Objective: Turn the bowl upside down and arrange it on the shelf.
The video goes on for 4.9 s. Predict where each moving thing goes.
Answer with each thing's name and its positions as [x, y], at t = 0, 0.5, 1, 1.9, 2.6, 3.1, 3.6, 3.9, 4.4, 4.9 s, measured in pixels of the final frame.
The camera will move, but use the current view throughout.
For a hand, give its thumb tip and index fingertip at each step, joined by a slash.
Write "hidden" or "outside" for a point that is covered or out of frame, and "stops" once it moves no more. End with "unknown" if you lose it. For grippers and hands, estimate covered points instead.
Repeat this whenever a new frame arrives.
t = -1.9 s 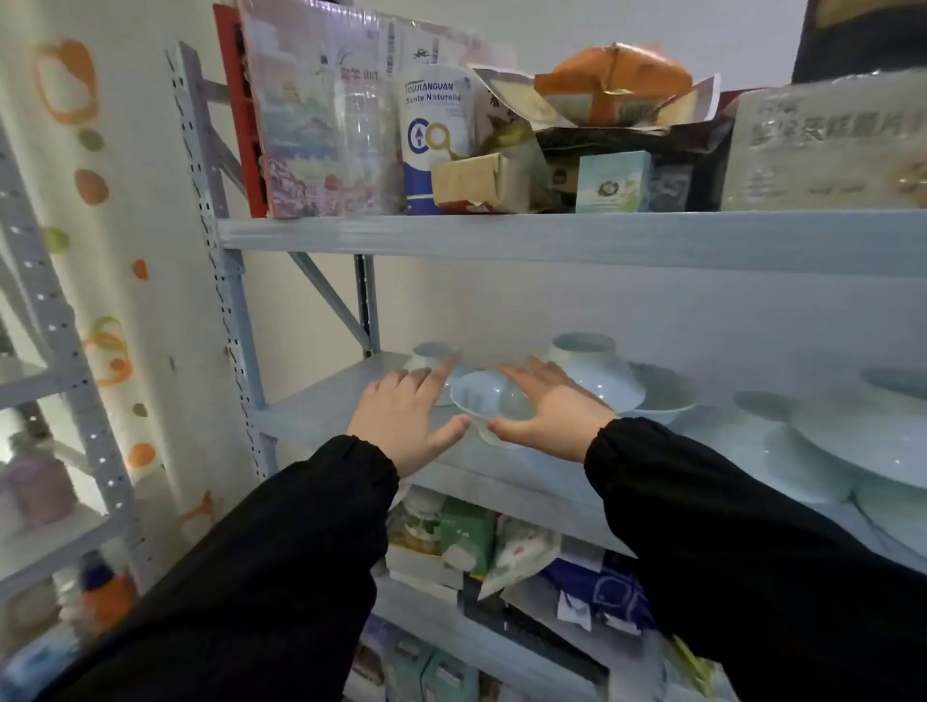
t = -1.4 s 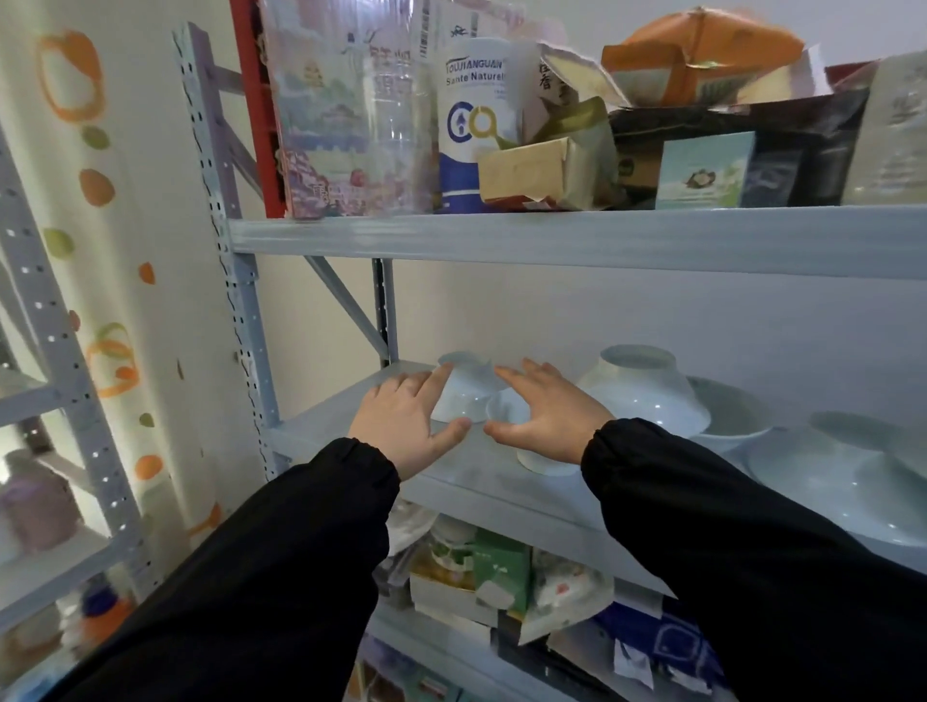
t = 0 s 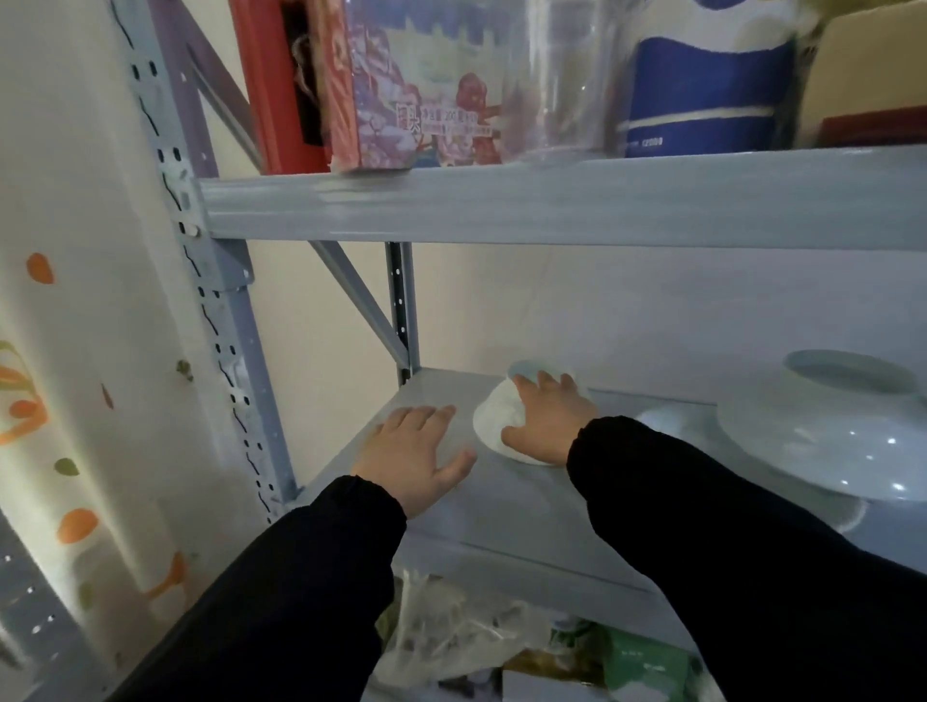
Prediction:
white ceramic bowl: [524, 415] [458, 440] [444, 448] [436, 390] [467, 378] stops
white ceramic bowl: [837, 426] [837, 426] [837, 426] [837, 426] [837, 426] [837, 426] [837, 426] [837, 426] [810, 419] [759, 326]
left hand: [469, 447]/[449, 401] [428, 446]/[423, 402] [401, 437]/[394, 394] [372, 407]/[371, 363] [389, 459]/[382, 425] [454, 453]/[453, 412] [711, 489]/[693, 430] [885, 489]/[838, 386] [881, 492]/[905, 375] [826, 412]/[773, 283]
right hand: [506, 429]/[516, 377] [456, 430]/[485, 419] [427, 496]/[454, 408] [433, 432]/[437, 360] [497, 386]/[497, 381] [500, 385]/[527, 338] [801, 484]/[819, 394] outside outside [917, 507]/[917, 379]

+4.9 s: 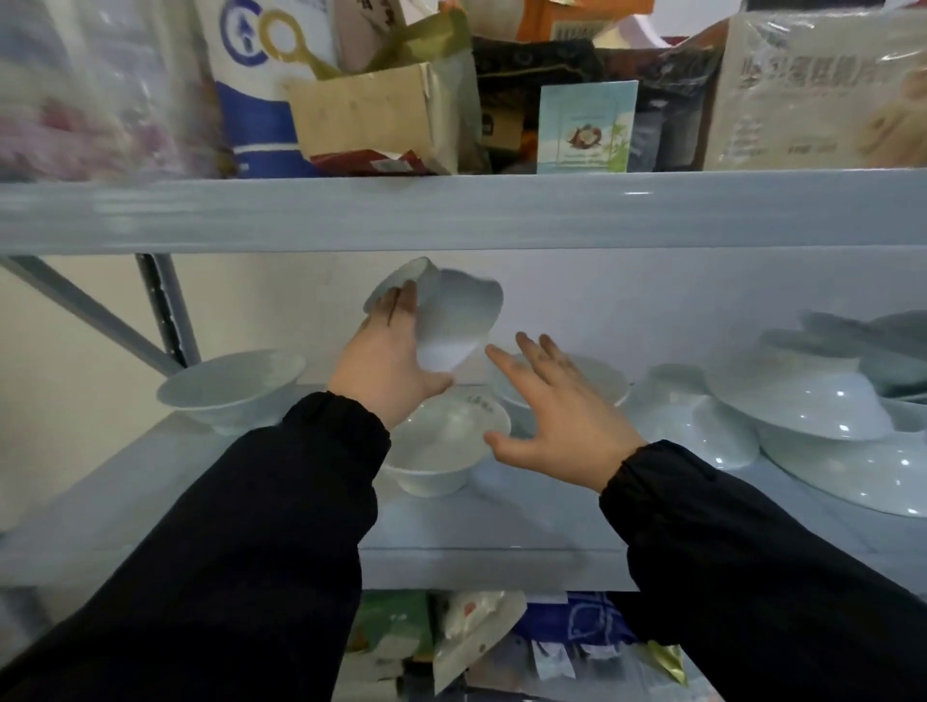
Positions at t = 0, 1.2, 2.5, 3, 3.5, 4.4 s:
white ceramic bowl: [437, 314] [177, 471] stops
white bowl with rim lettering: [437, 440] [437, 440] [426, 435] [404, 430] [369, 405] [363, 400]
left hand: [455, 375]/[410, 279] [70, 488]/[82, 492] [397, 468]/[378, 416] [353, 462]/[341, 408] [315, 459]/[311, 406] [428, 454]/[418, 411]
right hand: [487, 434]/[491, 343] [299, 450]/[304, 369] [440, 497]/[442, 418] [383, 473]/[411, 409] [339, 436]/[376, 391] [437, 454]/[460, 390]

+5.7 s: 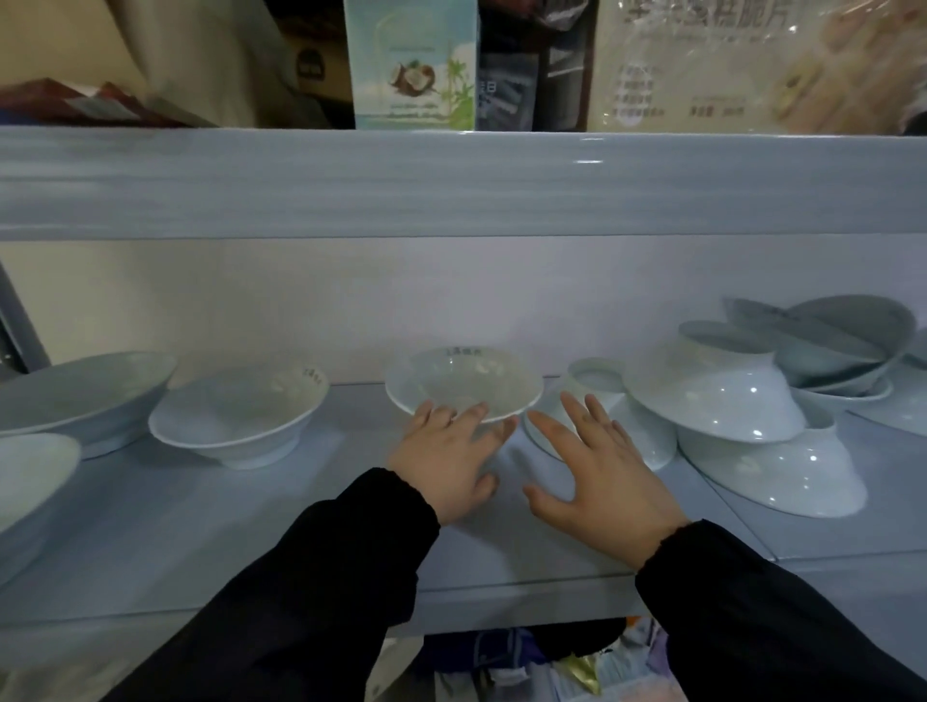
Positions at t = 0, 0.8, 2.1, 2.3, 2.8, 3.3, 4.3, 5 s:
white bowl with rim lettering: [463, 385] [403, 380] [410, 391] stops
white ceramic bowl: [717, 382] [717, 382] [713, 382] [716, 383] [670, 357] [455, 380] [266, 482] [251, 475]
left hand: [494, 474]/[513, 410] [428, 459]/[444, 400] [638, 482]/[604, 418] [661, 493]/[616, 425] [636, 494]/[591, 418] [366, 543]/[319, 463] [126, 630]/[98, 533] [181, 573]/[158, 484]
right hand: [531, 486]/[534, 404] [474, 474]/[491, 401] [703, 441]/[691, 361] [718, 448]/[694, 372] [701, 434]/[672, 360] [518, 370]/[517, 346] [328, 491]/[307, 444] [293, 454]/[326, 405]

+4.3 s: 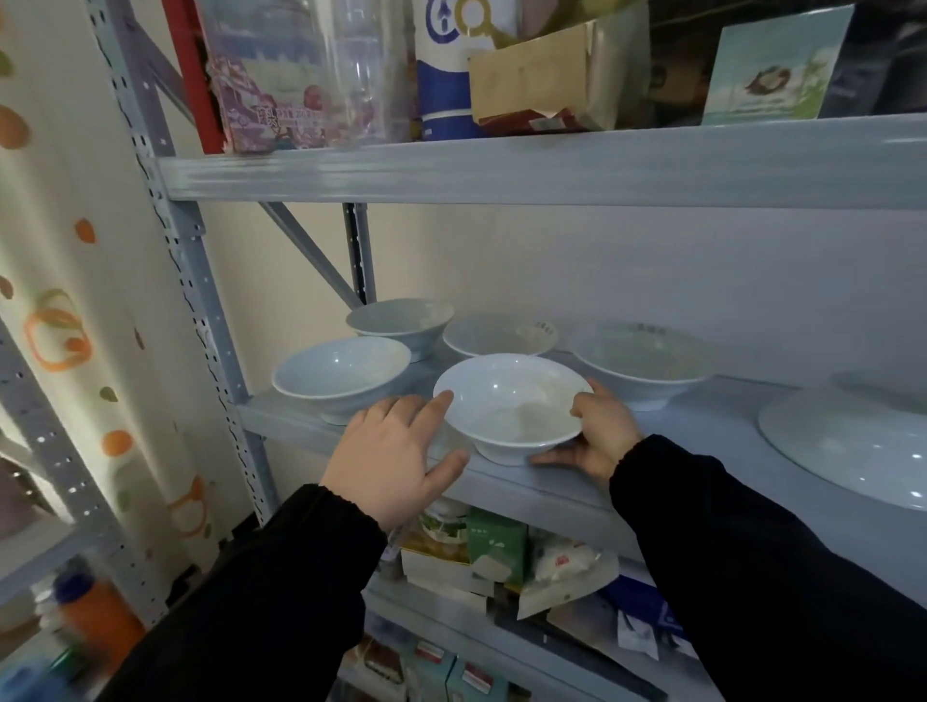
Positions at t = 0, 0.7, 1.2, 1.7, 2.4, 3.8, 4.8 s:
white ceramic bowl: [513, 405] [502, 397] [476, 395] stops
white ceramic bowl: [857, 439] [857, 439] [857, 439] [857, 439] [892, 439] [897, 402] [903, 434]
left hand: [462, 447]/[444, 392] [492, 427]/[474, 373] [651, 438]/[623, 377] [885, 501]/[826, 430] outside outside/[890, 354] [870, 453]/[824, 380]
right hand: [571, 417]/[557, 380] [555, 379]/[577, 353] [689, 457]/[704, 383] outside outside outside outside/[908, 427]

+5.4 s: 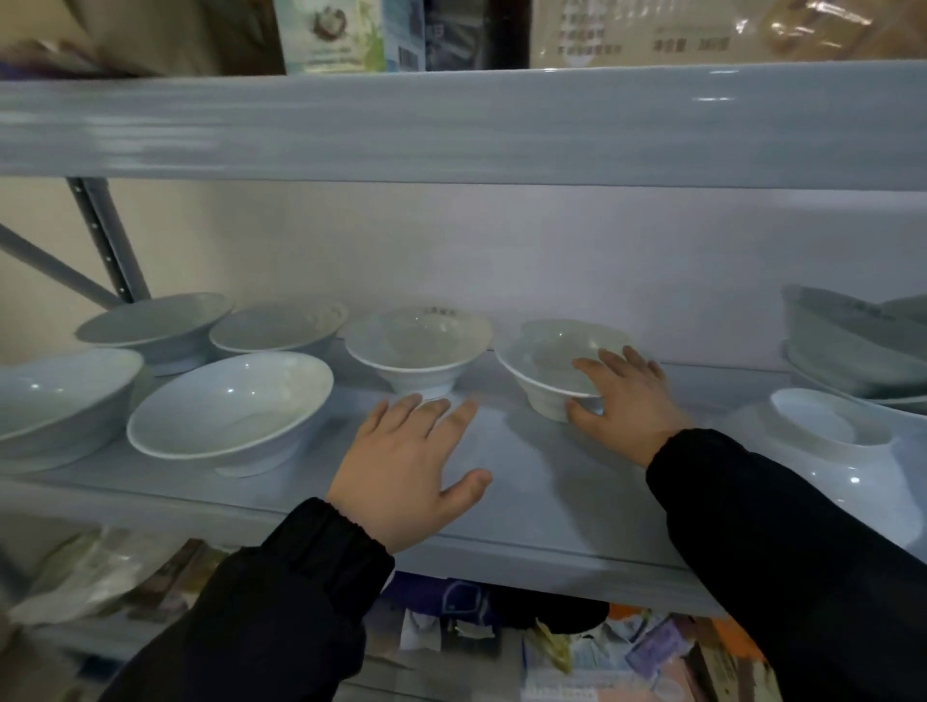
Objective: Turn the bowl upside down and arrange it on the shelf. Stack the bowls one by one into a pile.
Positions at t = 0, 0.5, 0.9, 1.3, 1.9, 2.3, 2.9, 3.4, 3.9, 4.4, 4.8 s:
white bowl with rim lettering: [826, 460] [826, 460] [781, 453] [793, 483] [752, 487] [602, 429] [459, 426] [455, 424] [443, 425] stops
left hand: [482, 467]/[465, 404] [512, 479]/[500, 416] [710, 534]/[677, 459] [804, 562]/[739, 482] [719, 575]/[645, 504] [537, 551]/[480, 485] [470, 531]/[425, 469] [529, 510]/[491, 451] [714, 506]/[657, 427] outside/[854, 461] outside
right hand: [572, 401]/[575, 361] [579, 420]/[592, 357] [776, 480]/[783, 403] [851, 548]/[840, 461] [857, 604]/[806, 486] [688, 454]/[691, 378] [537, 432]/[517, 410] [541, 426]/[542, 407] [707, 493]/[708, 402] outside outside

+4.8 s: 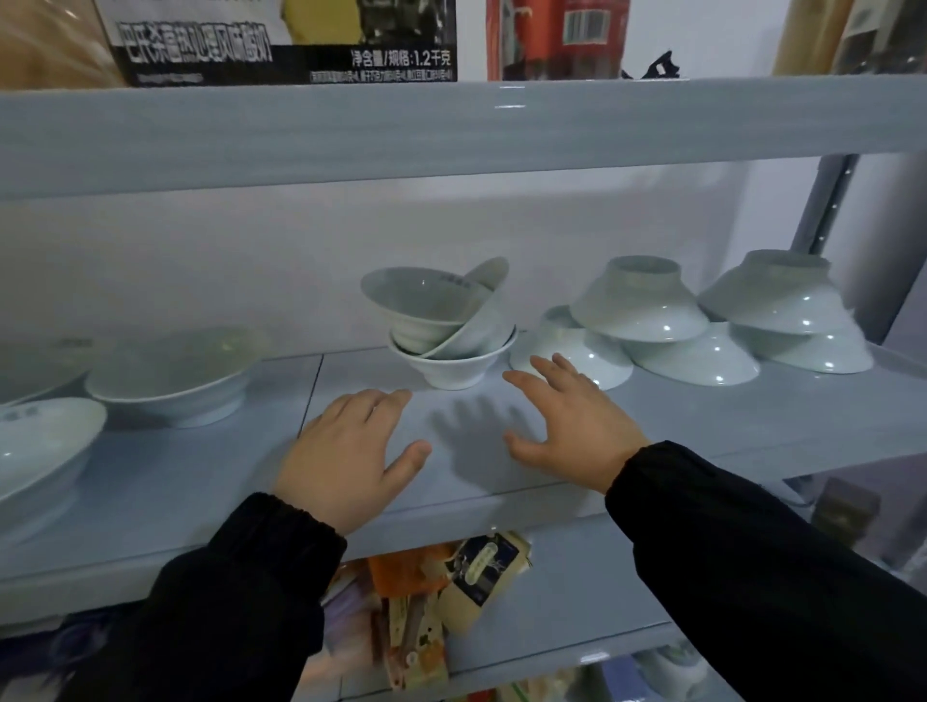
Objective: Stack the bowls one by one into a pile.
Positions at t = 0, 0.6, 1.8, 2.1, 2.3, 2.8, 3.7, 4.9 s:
white bowl with rim lettering: [424, 305] [420, 301] [346, 303] [340, 348] [346, 359] [347, 347] stops
white ceramic bowl: [478, 313] [478, 311] [463, 320] [466, 320] [474, 318] [479, 292] [327, 442] [258, 440]
left hand: [422, 439]/[399, 394] [384, 360]/[388, 301] [330, 356]/[358, 340] [333, 385]/[358, 362] [331, 393]/[355, 389] [338, 378]/[348, 351] [243, 445]/[209, 408] [432, 435]/[423, 384]
right hand: [507, 432]/[508, 365] [483, 346]/[474, 289] [498, 324]/[503, 325] [509, 327]/[510, 328] [522, 325]/[526, 326] [517, 312]/[528, 308] [394, 457]/[404, 453] [469, 453]/[476, 388]

